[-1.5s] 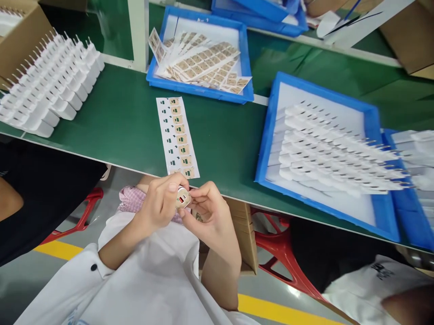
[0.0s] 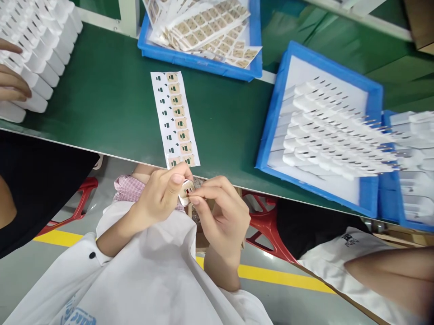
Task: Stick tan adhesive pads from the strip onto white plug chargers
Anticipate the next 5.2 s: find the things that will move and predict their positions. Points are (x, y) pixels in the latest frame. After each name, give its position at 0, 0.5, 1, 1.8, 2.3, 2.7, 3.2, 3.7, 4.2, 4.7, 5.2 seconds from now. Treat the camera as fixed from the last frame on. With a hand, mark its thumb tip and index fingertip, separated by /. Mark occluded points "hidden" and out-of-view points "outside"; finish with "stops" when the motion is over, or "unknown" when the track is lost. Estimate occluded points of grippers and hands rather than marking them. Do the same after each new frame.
white plug charger: (186, 192) (183, 189) (209, 184) hidden hidden hidden hidden hidden hidden hidden hidden
tan adhesive pad backing: (188, 190) (231, 186) hidden hidden hidden hidden hidden hidden hidden hidden hidden
tan adhesive pad: (174, 162) (174, 162) (174, 162) (174, 162) (174, 162) (174, 162) (174, 162) (174, 165) (187, 170) (185, 148) (187, 149)
white plug charger: hidden hidden hidden hidden hidden (5, 112) (5, 112) (5, 112) (5, 112) outside (42, 117)
left hand: (179, 171)/(184, 190) (164, 180)/(185, 180) (215, 194)/(217, 177) unknown
right hand: (193, 191)/(189, 200) (236, 184)/(227, 189) (209, 195)/(207, 192) unknown

